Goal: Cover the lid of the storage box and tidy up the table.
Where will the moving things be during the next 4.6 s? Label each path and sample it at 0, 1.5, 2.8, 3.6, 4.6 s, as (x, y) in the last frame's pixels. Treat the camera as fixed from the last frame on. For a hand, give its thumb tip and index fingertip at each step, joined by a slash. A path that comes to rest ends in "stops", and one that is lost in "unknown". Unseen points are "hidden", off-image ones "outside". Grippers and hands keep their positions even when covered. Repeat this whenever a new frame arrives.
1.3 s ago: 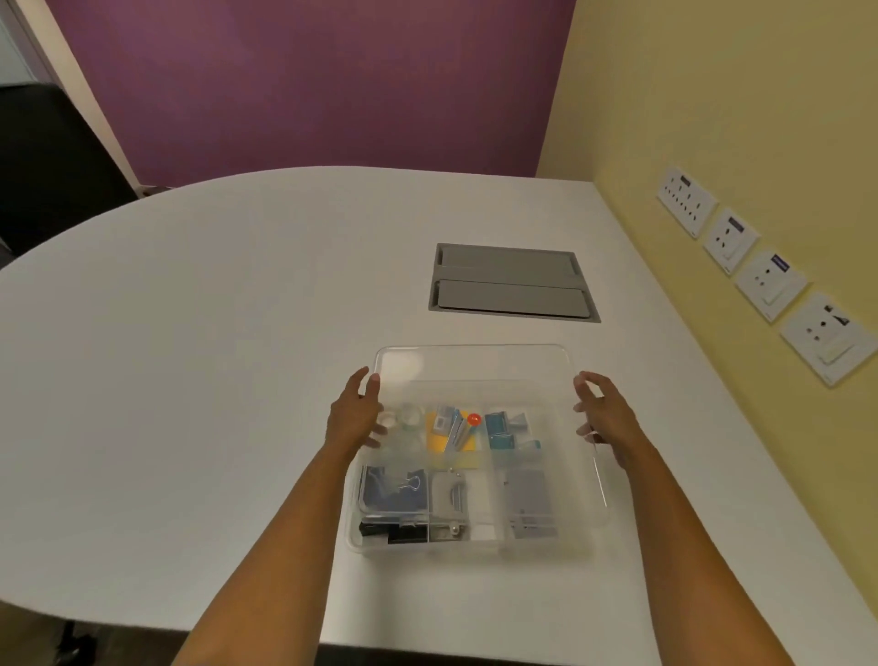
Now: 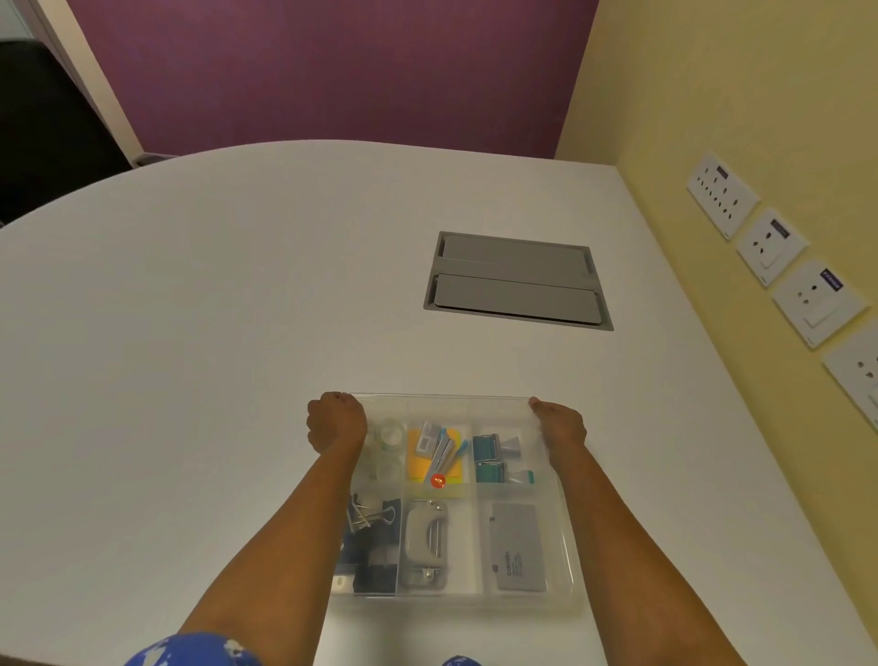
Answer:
clear plastic storage box lid: (456, 490) (442, 490) stops
left hand: (338, 396)/(339, 403) (337, 413)/(334, 419) (318, 485)/(323, 489) (382, 432)/(370, 407) (395, 423)/(383, 387)
right hand: (535, 398)/(540, 410) (537, 419)/(538, 427) (553, 504)/(544, 520) (490, 443)/(510, 412) (480, 419)/(491, 399)

